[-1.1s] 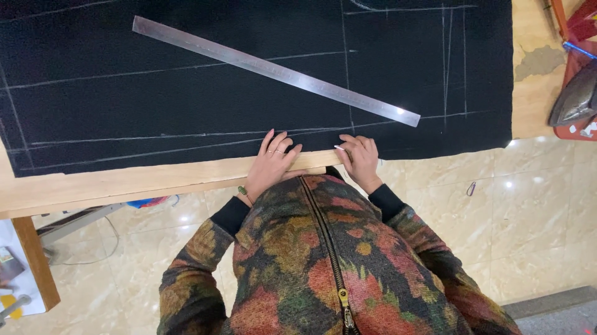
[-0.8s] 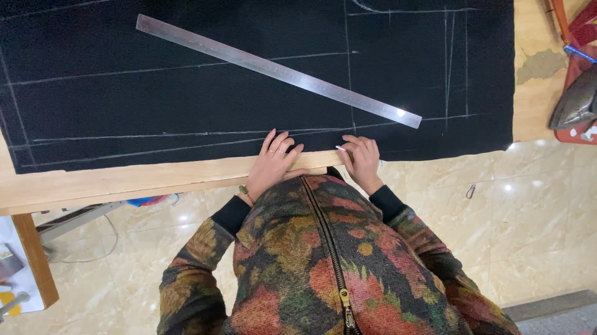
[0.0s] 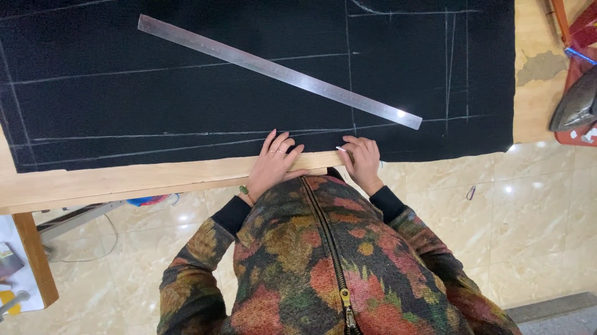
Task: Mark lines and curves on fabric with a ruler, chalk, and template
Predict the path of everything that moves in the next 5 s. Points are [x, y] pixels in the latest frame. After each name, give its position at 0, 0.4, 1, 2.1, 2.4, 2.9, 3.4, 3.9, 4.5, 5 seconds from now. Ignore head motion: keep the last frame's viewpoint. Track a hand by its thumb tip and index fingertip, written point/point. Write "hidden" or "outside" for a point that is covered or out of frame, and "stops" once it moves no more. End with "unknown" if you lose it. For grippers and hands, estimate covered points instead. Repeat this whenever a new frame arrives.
long metal ruler: [280, 73] [280, 73] [280, 73] [280, 73] [280, 73] [280, 73] [280, 73] [285, 72] [287, 75] [296, 80]
small white tailor's chalk: [340, 149] [341, 149] [341, 149] [341, 148] [340, 149] [345, 152] [384, 132] [388, 122] stops
left hand: [309, 171]/[303, 147] [309, 171]/[303, 147] [310, 171]/[305, 144] [310, 170]/[303, 151] [310, 172]/[303, 158] [316, 163]/[307, 139] [345, 179]/[353, 156] [353, 173]/[358, 155] [350, 177]/[359, 156] [351, 178]/[358, 158]
right hand: [339, 148]/[343, 148] [338, 148]/[343, 147] [339, 149]/[343, 147] [339, 149]/[344, 147] [338, 149]/[342, 148] [343, 152]/[346, 151] [383, 132]/[387, 132] [387, 124]/[392, 126] [384, 121]/[390, 124] [381, 122]/[387, 124]

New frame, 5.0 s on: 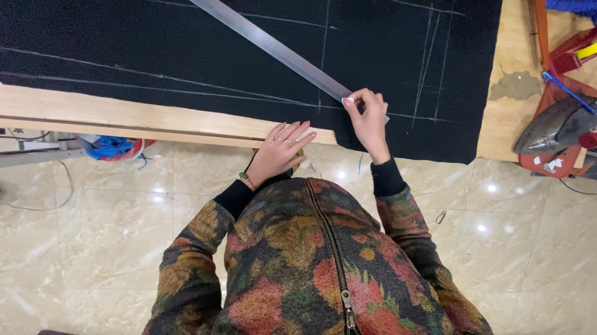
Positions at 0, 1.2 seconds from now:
long metal ruler: [271, 46] [322, 121]
small white tailor's chalk: [347, 100] [438, 127]
left hand: [307, 157]/[315, 134] [293, 145]/[288, 121]
right hand: [344, 101]/[349, 104] [435, 127]/[439, 123]

